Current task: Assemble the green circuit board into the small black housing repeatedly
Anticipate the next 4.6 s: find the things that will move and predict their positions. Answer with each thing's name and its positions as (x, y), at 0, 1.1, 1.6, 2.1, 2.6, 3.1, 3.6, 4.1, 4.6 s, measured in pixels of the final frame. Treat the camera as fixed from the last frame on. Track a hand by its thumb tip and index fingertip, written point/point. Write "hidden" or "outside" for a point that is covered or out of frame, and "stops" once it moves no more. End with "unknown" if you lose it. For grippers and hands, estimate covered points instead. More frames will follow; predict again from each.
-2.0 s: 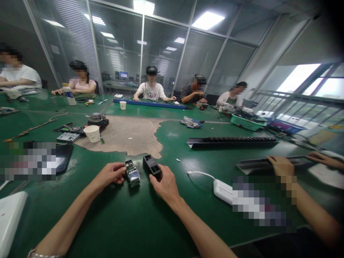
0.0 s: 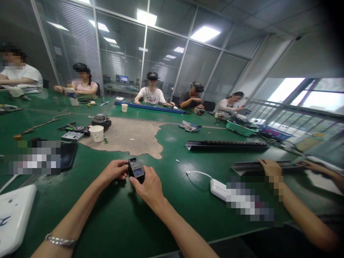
small black housing: (137, 170) (141, 160) (154, 168) (155, 168) (145, 163) (135, 165) (134, 168) (135, 166) (152, 165)
green circuit board with small display: (137, 172) (133, 173) (135, 172) (136, 172) (135, 173) (129, 170) (134, 171) (133, 171) (136, 170)
right hand: (134, 179)/(142, 170) (141, 168)/(145, 166) (154, 176)/(157, 171) (156, 175)/(160, 167) (145, 167)/(148, 168) (133, 172)/(140, 167) (132, 177)/(139, 170) (135, 172)/(140, 169) (154, 170)/(157, 166)

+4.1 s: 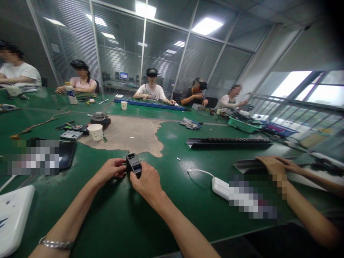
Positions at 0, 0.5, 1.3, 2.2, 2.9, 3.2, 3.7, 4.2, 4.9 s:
small black housing: (134, 165) (152, 163) (152, 159) (136, 165) (131, 167) (131, 167) (143, 157) (153, 166) (135, 163)
right hand: (134, 172)/(140, 167) (154, 169)/(157, 165) (154, 165)/(155, 160) (136, 172)/(140, 165) (129, 178)/(136, 168) (128, 177)/(136, 170) (145, 162)/(146, 158) (154, 175)/(159, 161) (134, 168)/(138, 163)

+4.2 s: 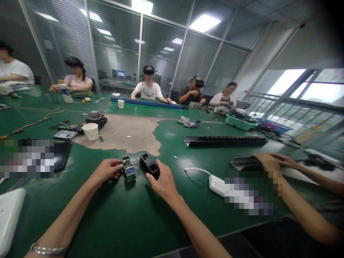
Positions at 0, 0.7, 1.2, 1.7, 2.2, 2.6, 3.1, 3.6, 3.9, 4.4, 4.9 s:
small black housing: (149, 166) (131, 163) (127, 169) (126, 167) (139, 156) (150, 166) (150, 165) (130, 162) (124, 167) stops
right hand: (150, 175)/(156, 160) (129, 169)/(134, 163) (126, 180)/(133, 163) (122, 177)/(132, 166) (137, 164)/(141, 156) (152, 172)/(155, 160) (151, 171)/(153, 160) (129, 167)/(133, 163) (122, 175)/(130, 160) (123, 178)/(130, 171) (125, 175)/(132, 169)

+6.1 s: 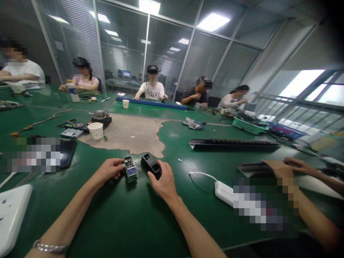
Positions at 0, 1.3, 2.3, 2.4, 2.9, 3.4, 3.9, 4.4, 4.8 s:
small black housing: (152, 166) (128, 166) (137, 158) (145, 156) (155, 165) (154, 165) (139, 164) (130, 167) (130, 170)
right hand: (153, 173)/(158, 161) (127, 176)/(133, 165) (138, 165)/(142, 159) (146, 164)/(149, 156) (156, 172)/(161, 161) (156, 172)/(159, 160) (140, 171)/(143, 160) (129, 176)/(136, 159) (128, 180)/(136, 167)

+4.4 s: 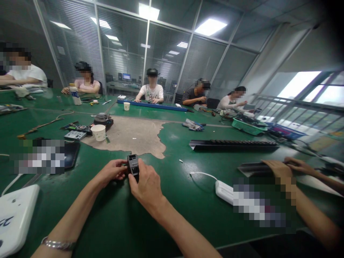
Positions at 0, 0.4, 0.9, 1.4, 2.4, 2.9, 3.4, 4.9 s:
small black housing: (134, 166) (134, 170) (134, 170) (150, 159) (157, 166) (145, 163) (134, 167) (133, 169)
right hand: (133, 175)/(139, 159) (132, 179)/(139, 167) (132, 177)/(140, 173) (151, 165)/(154, 163) (160, 173)/(162, 164) (150, 168)/(151, 163) (134, 175)/(139, 164) (130, 175)/(138, 171)

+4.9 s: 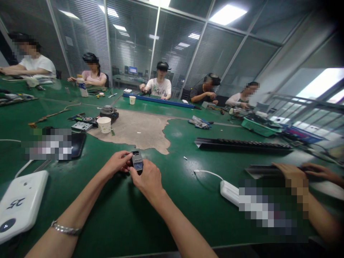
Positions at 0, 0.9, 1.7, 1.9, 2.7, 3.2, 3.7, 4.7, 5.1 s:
small black housing: (137, 163) (162, 160) (161, 161) (150, 156) (139, 162) (140, 161) (159, 157) (156, 158) (143, 160)
right hand: (134, 168)/(142, 165) (165, 166)/(167, 163) (161, 166)/(164, 156) (151, 162)/(153, 153) (136, 173)/(145, 155) (138, 171)/(145, 154) (158, 165)/(165, 152) (157, 164)/(163, 154) (141, 168)/(148, 154)

